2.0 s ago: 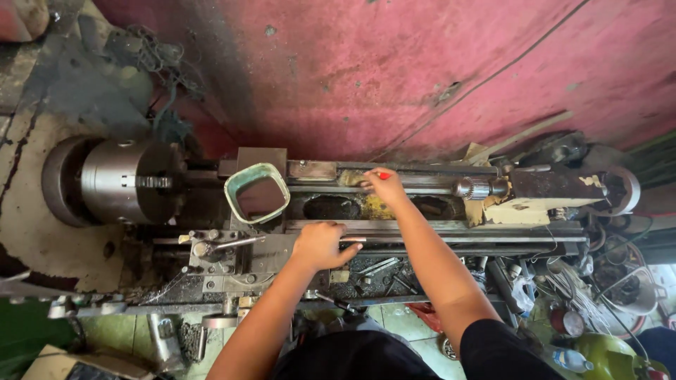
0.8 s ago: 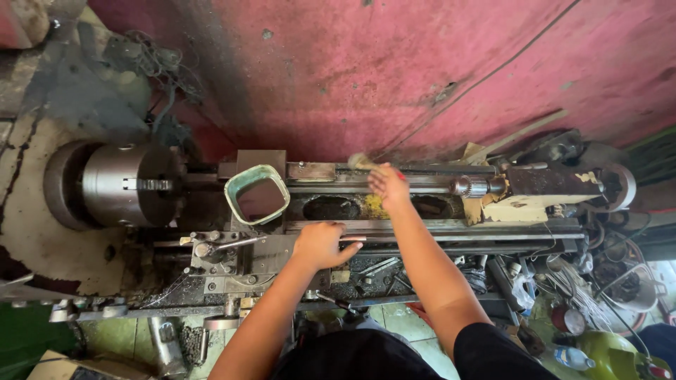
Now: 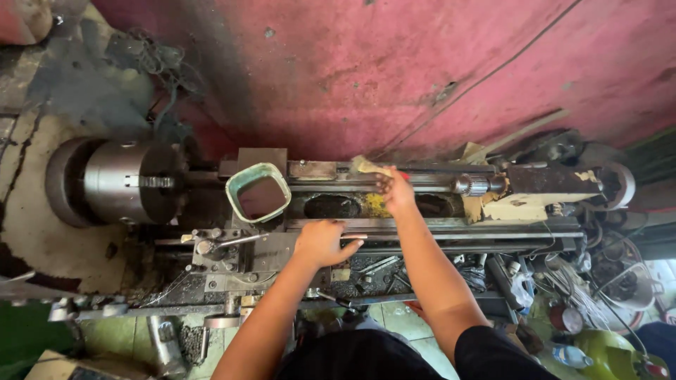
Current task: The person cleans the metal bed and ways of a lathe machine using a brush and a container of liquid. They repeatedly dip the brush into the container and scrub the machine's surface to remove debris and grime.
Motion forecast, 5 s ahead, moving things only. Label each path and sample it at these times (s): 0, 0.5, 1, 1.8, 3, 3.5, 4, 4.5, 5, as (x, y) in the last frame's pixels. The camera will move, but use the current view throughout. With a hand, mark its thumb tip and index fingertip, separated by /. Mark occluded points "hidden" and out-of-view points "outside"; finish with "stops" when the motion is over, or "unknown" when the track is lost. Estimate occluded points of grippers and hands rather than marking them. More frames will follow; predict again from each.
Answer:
small paintbrush with red-tipped wooden handle: (377, 169) (386, 164) (376, 174) (401, 163) (395, 173) (395, 180) (362, 190) (371, 202) (406, 193)
right hand: (394, 166)/(387, 168) (386, 162)/(387, 161) (376, 185)/(374, 173) (406, 174)/(408, 163) (400, 177)/(400, 176) (396, 185)/(398, 181) (370, 208)/(368, 197) (381, 214)/(378, 204) (401, 220)/(400, 205)

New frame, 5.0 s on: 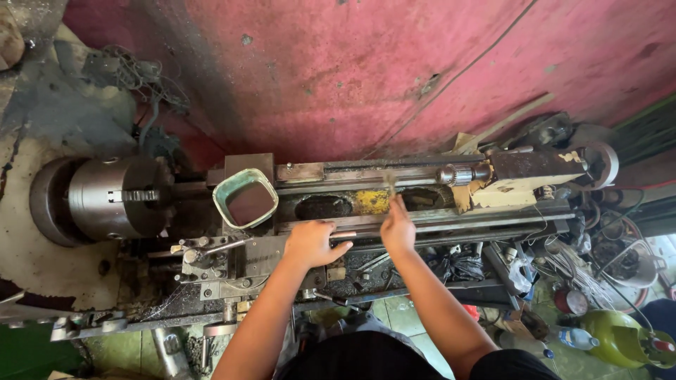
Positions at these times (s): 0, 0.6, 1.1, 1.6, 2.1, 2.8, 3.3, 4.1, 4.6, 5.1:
small paintbrush with red-tipped wooden handle: (392, 188) (405, 193) (356, 201) (328, 204) (310, 200) (305, 202) (351, 196) (350, 202) (360, 204) (392, 201)
pale green square plastic container: (245, 199) (245, 199) (245, 199) (245, 199) (242, 197) (257, 190) (266, 187) (293, 190) stops
left hand: (347, 248)/(328, 241) (347, 248)/(329, 243) (331, 222)/(324, 215) (286, 202)/(234, 178) (284, 202)/(235, 180) (287, 204)/(251, 175) (297, 206)/(262, 172) (321, 211)/(292, 172) stops
right hand: (390, 215)/(388, 200) (404, 216)/(401, 204) (359, 222)/(354, 212) (339, 225)/(330, 216) (321, 213)/(320, 215) (319, 211)/(315, 213) (368, 211)/(363, 206) (356, 221)/(351, 207) (365, 220)/(363, 206) (398, 214)/(399, 204)

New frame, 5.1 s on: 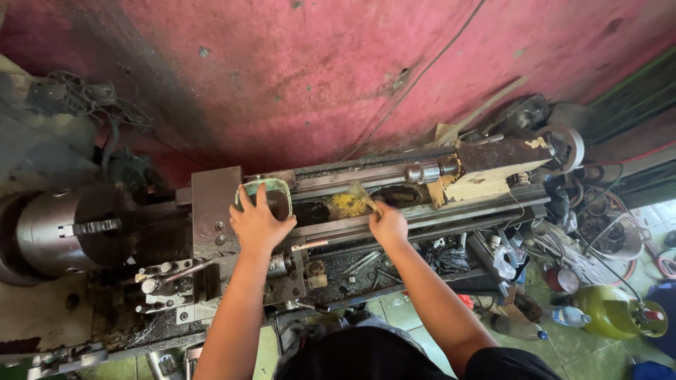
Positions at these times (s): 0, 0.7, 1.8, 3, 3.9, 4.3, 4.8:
small paintbrush with red-tipped wooden handle: (368, 201) (404, 191) (365, 198) (403, 189) (362, 201) (352, 198) (329, 207)
pale green square plastic container: (264, 203) (294, 194) (308, 190) (305, 192) (286, 190) (247, 199) (237, 203)
left hand: (295, 220)/(261, 186) (321, 217)/(293, 178) (333, 211)/(308, 175) (331, 212)/(304, 178) (317, 211)/(286, 176) (279, 216)/(244, 182) (271, 220)/(233, 187)
right hand: (374, 213)/(375, 204) (407, 210)/(408, 198) (368, 225)/(366, 206) (397, 215)/(398, 196) (360, 224)/(357, 207) (359, 209)/(357, 198) (334, 222)/(332, 213)

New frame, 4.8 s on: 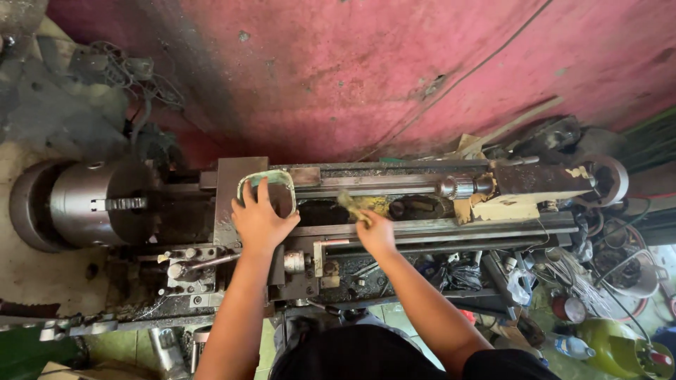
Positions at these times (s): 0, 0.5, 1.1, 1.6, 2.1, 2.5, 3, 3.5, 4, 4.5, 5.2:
small paintbrush with red-tipped wooden handle: (354, 209) (337, 186) (305, 192) (338, 184) (333, 198) (371, 179) (346, 173) (356, 179) (361, 174) (344, 182) (361, 172)
right hand: (357, 225)/(356, 215) (343, 204)/(343, 190) (308, 198)/(306, 196) (344, 193)/(344, 188) (333, 208)/(332, 196) (365, 178)/(368, 178) (348, 165)/(347, 174) (356, 170)/(355, 174) (354, 168)/(356, 171) (339, 179)/(340, 179) (364, 171)/(363, 169)

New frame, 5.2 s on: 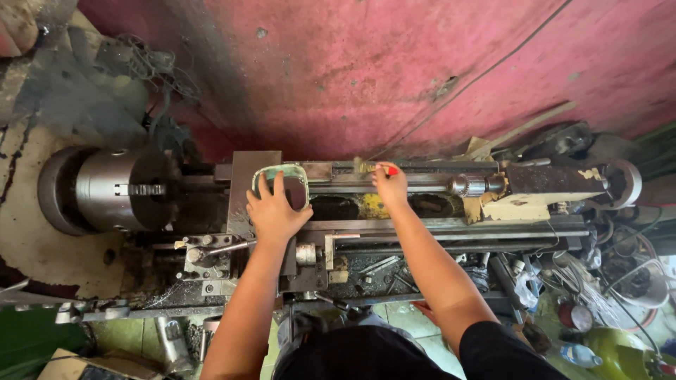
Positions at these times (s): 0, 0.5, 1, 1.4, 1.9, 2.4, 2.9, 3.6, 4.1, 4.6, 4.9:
small paintbrush with red-tipped wooden handle: (373, 168) (372, 191) (330, 210) (333, 211) (325, 210) (370, 208) (332, 213) (383, 215) (420, 217) (405, 230) (422, 225)
pale green square plastic container: (280, 190) (279, 190) (280, 187) (281, 188) (282, 188) (268, 188) (262, 190) (312, 189) (322, 190) (344, 189) (345, 192)
left hand: (309, 211)/(280, 174) (308, 209)/(279, 174) (309, 209)/(278, 173) (308, 209)/(278, 173) (310, 209)/(281, 174) (296, 207)/(264, 171) (289, 206)/(258, 174) (336, 216)/(314, 172) (342, 216)/(324, 173) (363, 216)/(347, 172) (361, 218)/(347, 176)
right hand: (376, 167)/(376, 165) (369, 198)/(363, 188) (325, 222)/(323, 211) (332, 224)/(325, 214) (325, 220)/(319, 212) (374, 217)/(370, 211) (336, 220)/(330, 215) (387, 228)/(382, 222) (424, 226)/(419, 220) (396, 230)/(405, 236) (409, 222)/(418, 228)

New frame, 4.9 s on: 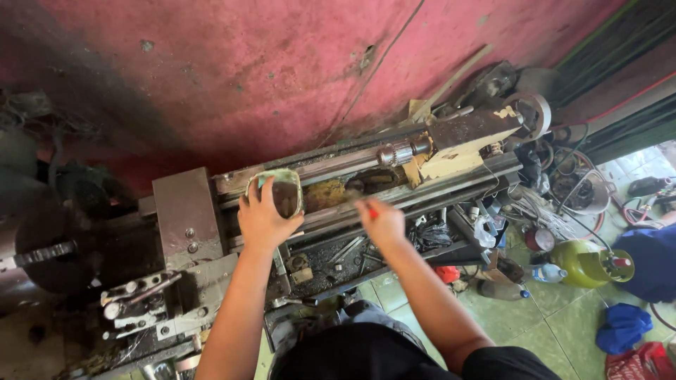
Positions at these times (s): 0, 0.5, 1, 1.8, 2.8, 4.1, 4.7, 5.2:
small paintbrush with red-tipped wooden handle: (363, 205) (371, 187) (383, 188) (342, 201) (330, 204) (327, 210) (310, 212) (340, 200)
pale green square plastic container: (275, 194) (278, 197) (282, 196) (272, 195) (257, 199) stops
left hand: (299, 215)/(271, 178) (303, 218)/(277, 178) (306, 222)/(283, 179) (299, 216)/(270, 177) (286, 220)/(255, 182) stops
right hand: (350, 205)/(361, 208) (368, 186)/(377, 196) (374, 177)/(383, 193) (341, 184)/(337, 197) (333, 186)/(334, 191) (327, 196)/(328, 202) (299, 212)/(303, 210) (338, 197)/(341, 194)

